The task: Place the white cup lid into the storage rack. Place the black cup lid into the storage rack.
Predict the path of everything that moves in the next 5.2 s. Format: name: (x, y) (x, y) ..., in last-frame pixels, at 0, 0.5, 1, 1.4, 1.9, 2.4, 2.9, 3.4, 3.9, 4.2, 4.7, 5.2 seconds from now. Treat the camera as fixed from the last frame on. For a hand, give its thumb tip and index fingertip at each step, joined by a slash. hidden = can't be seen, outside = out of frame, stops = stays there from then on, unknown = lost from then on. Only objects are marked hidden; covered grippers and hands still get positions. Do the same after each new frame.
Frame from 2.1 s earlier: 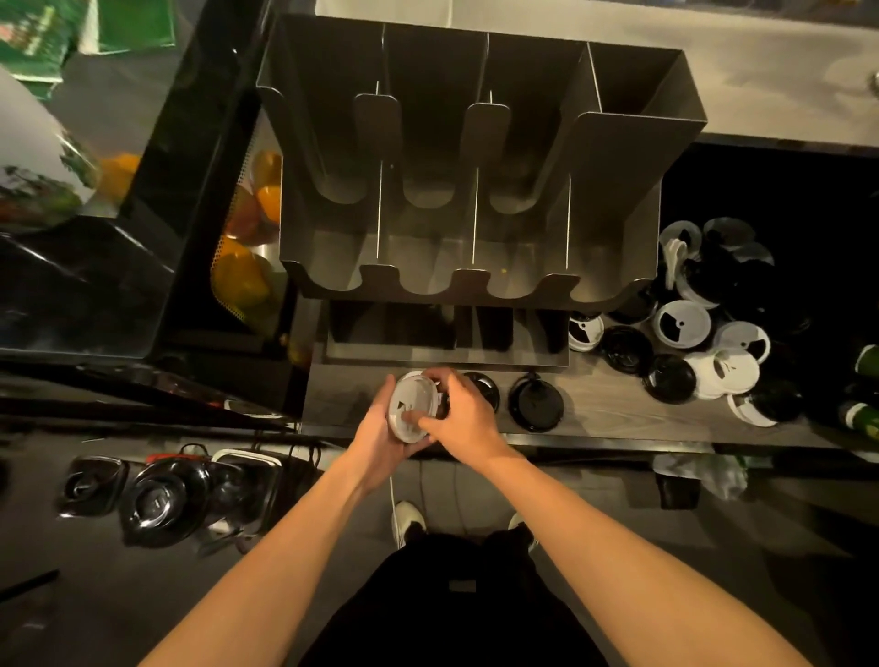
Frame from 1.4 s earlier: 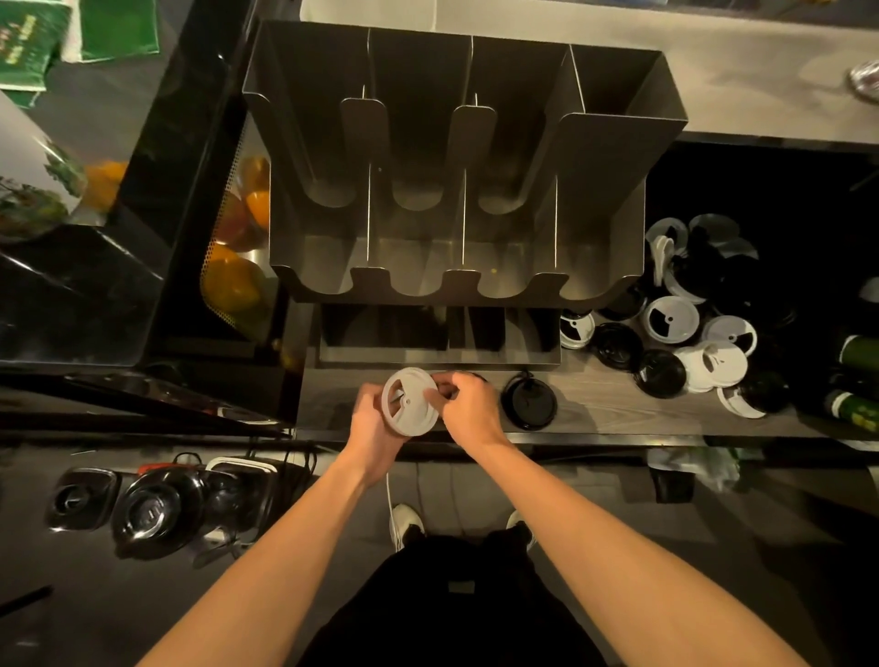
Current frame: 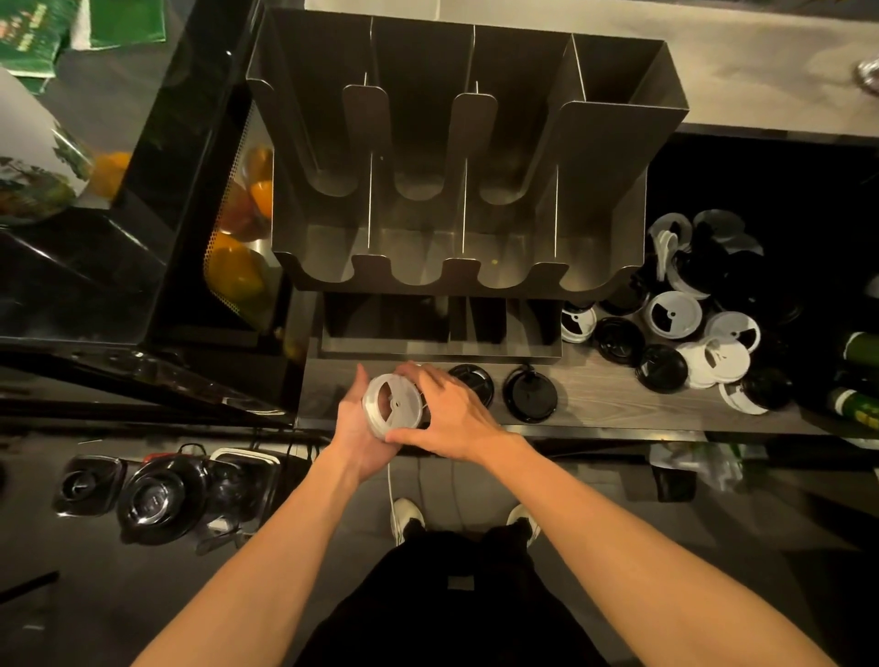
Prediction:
white cup lid: (393, 406) (393, 415) (404, 414) (408, 385) (412, 388) (397, 387) stops
small stack of white cup lids: (725, 360) (725, 360) (725, 360) (725, 360) (725, 360) (725, 360) (725, 360) (725, 360) (729, 355) (698, 361) (686, 363) (688, 356)
glossy black cup lid: (662, 369) (662, 369) (662, 369) (662, 369) (662, 369) (662, 369) (662, 369) (696, 363) (741, 355) (750, 366) (818, 353) (818, 353)
left hand: (362, 367)/(414, 379) (369, 373)/(420, 389) (401, 381)/(415, 384) (373, 369)/(376, 376) (390, 392)/(382, 390) (379, 391)/(372, 385) (451, 361)/(451, 359) (644, 350)/(643, 345) (687, 360)/(648, 322) (676, 373)/(637, 318) (670, 401)/(643, 337) (676, 359)/(637, 339)
right hand: (387, 433)/(399, 368) (374, 436)/(400, 379) (409, 437)/(404, 373) (393, 408)/(422, 356) (399, 411)/(430, 365) (383, 411)/(411, 355) (489, 358)/(479, 356) (684, 345)/(680, 340) (717, 358)/(760, 342) (701, 369)/(716, 338) (693, 383)/(701, 334) (700, 357)/(699, 329)

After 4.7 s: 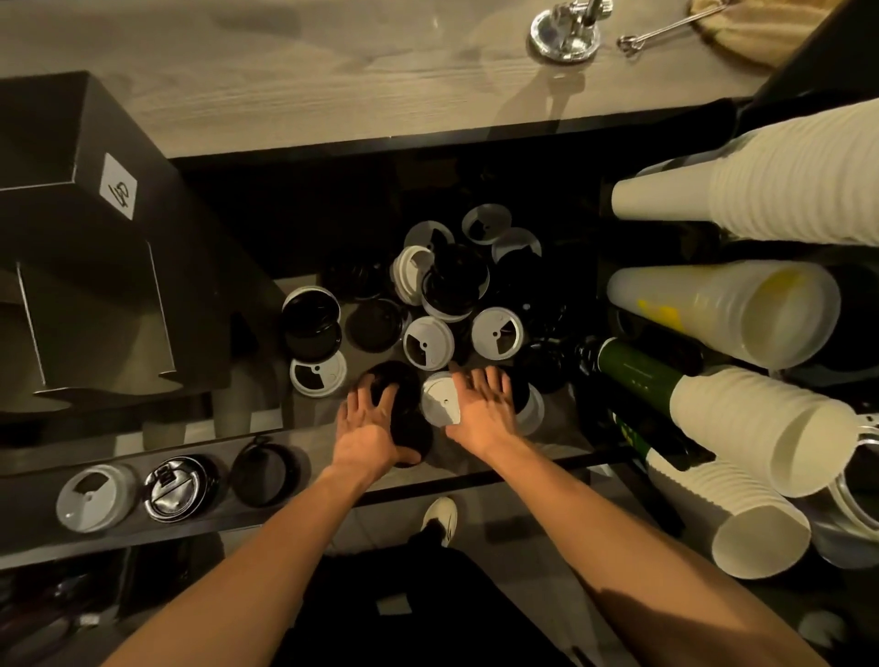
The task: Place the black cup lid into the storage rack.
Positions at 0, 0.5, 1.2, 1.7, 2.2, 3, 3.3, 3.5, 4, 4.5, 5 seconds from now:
small stack of white cup lids: (445, 399) (439, 394) (408, 425) (391, 436) (386, 418) (278, 433) (186, 479) (122, 512) (73, 532) (80, 540) (60, 533)
glossy black cup lid: (408, 439) (408, 439) (408, 439) hidden hidden (194, 501) (32, 575) outside outside outside outside
small stack of black cup lids: (391, 388) (386, 389) (365, 393) (343, 415) (333, 427) (266, 459) (190, 501) (130, 533) (76, 559) (84, 562) (67, 557)
left hand: (418, 452)/(391, 379) (411, 407)/(383, 383) (367, 397)/(350, 374) (345, 426)/(320, 406) (326, 433)/(318, 400) (228, 423)/(285, 421) (143, 461)/(209, 450) (67, 489)/(141, 485) (11, 536)/(86, 512) (33, 546)/(84, 522) outside/(75, 514)
right hand: (444, 426)/(455, 364) (440, 398)/(445, 361) (410, 433)/(415, 388) (389, 448)/(399, 397) (369, 419)/(399, 396) (259, 432)/(281, 415) (145, 482)/(169, 431) (64, 566)/(107, 467) outside/(89, 500) (3, 591)/(89, 497) (10, 609)/(23, 502)

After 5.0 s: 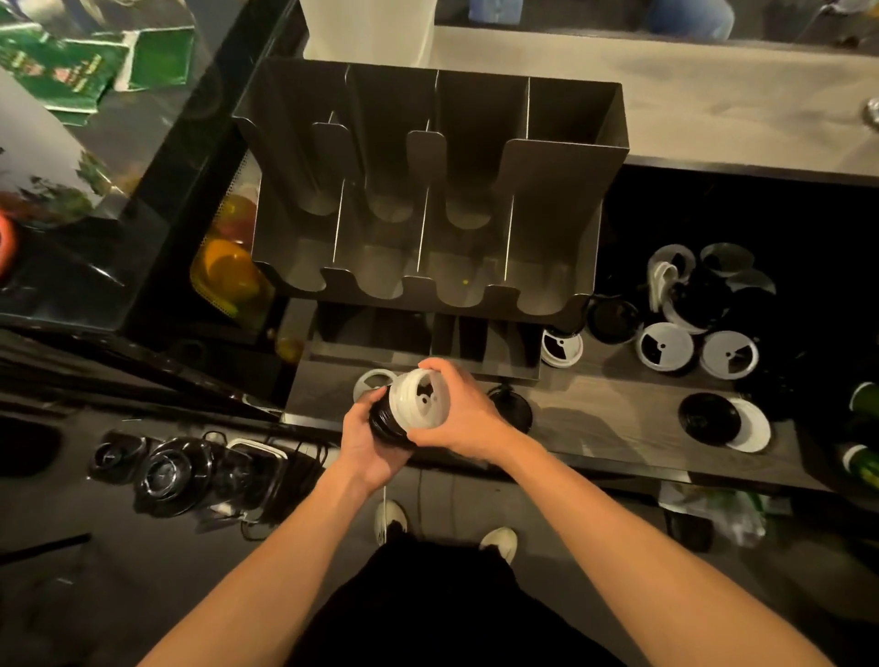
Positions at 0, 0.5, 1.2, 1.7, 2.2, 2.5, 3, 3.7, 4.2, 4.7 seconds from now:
small stack of white cup lids: (419, 399) (381, 380) (360, 375) (358, 384) (358, 390) (362, 390) (387, 380) (367, 390) stops
glossy black cup lid: (394, 418) hidden hidden hidden hidden (344, 411) (332, 413) (320, 410) (324, 409) (317, 406)
small stack of black cup lids: (389, 424) (363, 412) (343, 405) (341, 412) (343, 418) (342, 417) (329, 417) (317, 414) (321, 413) (315, 409)
left hand: (391, 389)/(418, 391) (361, 363)/(389, 377) (339, 349)/(377, 370) (341, 358)/(380, 379) (341, 365)/(383, 385) (338, 375)/(375, 392) (312, 388)/(341, 401) (303, 388)/(332, 398) (307, 385)/(335, 396) (301, 382)/(333, 391)
right hand: (411, 435)/(420, 365) (346, 394)/(394, 362) (325, 382)/(371, 346) (322, 395)/(368, 357) (326, 400)/(369, 362) (338, 403)/(371, 359) (355, 387)/(400, 370) (350, 401)/(385, 369) (356, 401)/(394, 361) (357, 393)/(395, 364)

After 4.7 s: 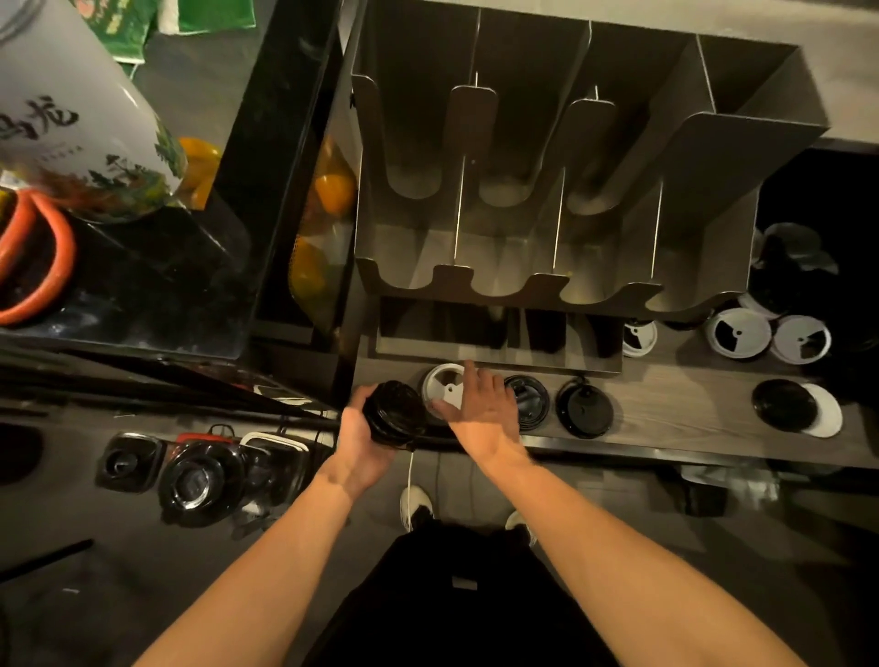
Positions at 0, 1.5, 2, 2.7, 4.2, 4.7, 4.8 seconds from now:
glossy black cup lid: (394, 411) (522, 402) (540, 392) (526, 404) hidden (533, 392) (533, 392)
small stack of black cup lids: (394, 415) (490, 428) (490, 423) (473, 428) (468, 387) (462, 404) (465, 401)
black cup lid: hidden hidden hidden hidden (480, 379) (476, 400) (479, 398)
left hand: (380, 387)/(408, 394) (500, 404)/(510, 405) (489, 409)/(506, 401) (472, 412)/(484, 409) (459, 381)/(463, 382) (442, 363)/(481, 381) (452, 367)/(483, 380)
right hand: (437, 395)/(471, 361) (503, 408)/(529, 375) (527, 408)/(555, 364) (516, 420)/(534, 375) (487, 365)/(479, 352) (467, 431)/(475, 362) (468, 429)/(478, 359)

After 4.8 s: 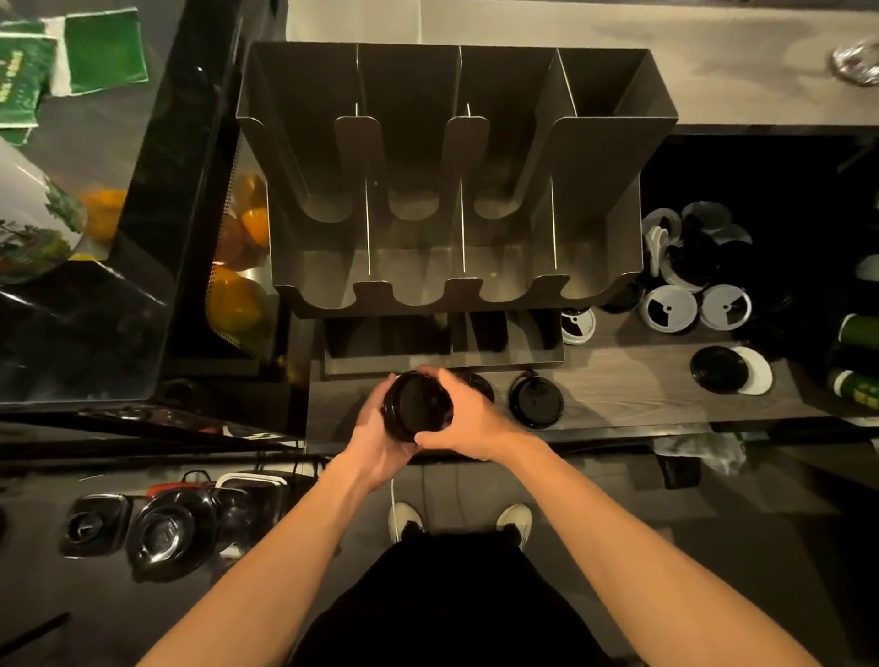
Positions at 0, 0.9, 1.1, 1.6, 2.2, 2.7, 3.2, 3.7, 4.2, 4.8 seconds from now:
small stack of black cup lids: (411, 410) (397, 415) (403, 418) (437, 420) (485, 410) (487, 408) (481, 408) (462, 411) (467, 396) (465, 398)
black cup lid: (419, 404) (436, 400) (431, 409) (465, 406) (535, 398) stops
left hand: (394, 379)/(427, 387) (385, 383)/(417, 388) (390, 387)/(419, 392) (431, 389)/(459, 393) (483, 381)/(505, 389) (485, 378)/(507, 387) (474, 377)/(498, 386) (442, 385)/(469, 391) (427, 400)/(436, 409) (421, 392)/(435, 399)
right hand: (413, 436)/(419, 368) (427, 429)/(439, 367) (424, 442)/(419, 387) (447, 424)/(468, 372) (542, 426)/(546, 374) (537, 422)/(546, 374) (529, 428)/(535, 372) (460, 430)/(468, 393) (463, 412)/(488, 367) (452, 418)/(476, 367)

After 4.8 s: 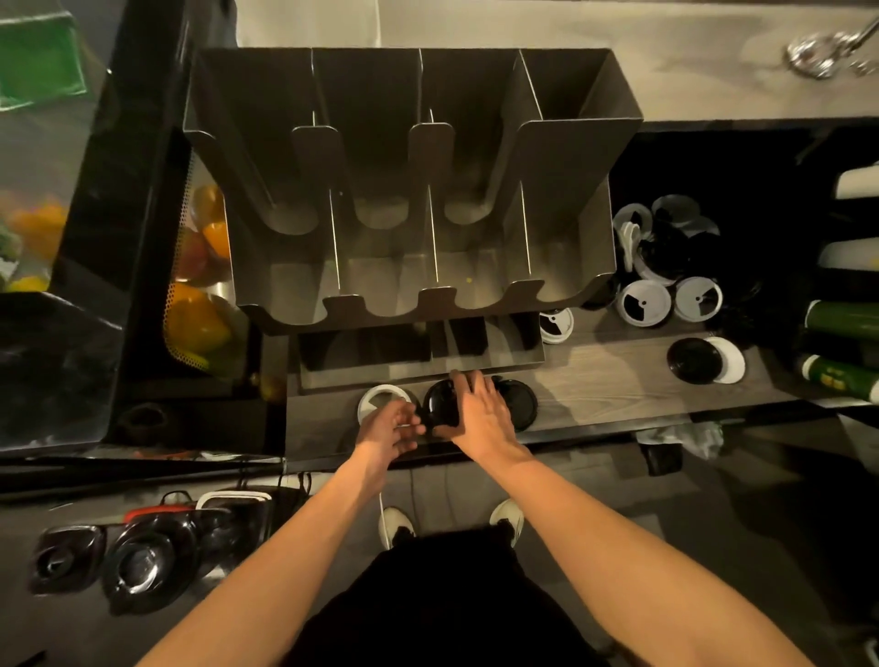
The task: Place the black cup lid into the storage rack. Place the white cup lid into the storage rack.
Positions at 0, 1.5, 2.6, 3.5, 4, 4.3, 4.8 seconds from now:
stack of lids with white top: (643, 303) (643, 303) (640, 302) (649, 313) (646, 312) (635, 318) (621, 315)
white cup lid: (698, 298) (698, 298) (694, 292) (685, 307) (684, 318) (674, 313) (668, 300)
left hand: (402, 402)/(417, 408) (580, 347)/(583, 352) (651, 305)/(614, 297) (645, 308)/(641, 314) (641, 299)/(632, 299) (631, 301)/(621, 303) (616, 297)/(602, 300)
right hand: (435, 427)/(456, 373) (623, 336)/(622, 334) (685, 301)/(710, 279) (666, 308)/(671, 295) (672, 296)/(670, 299) (661, 291)/(656, 293) (675, 292)/(674, 280)

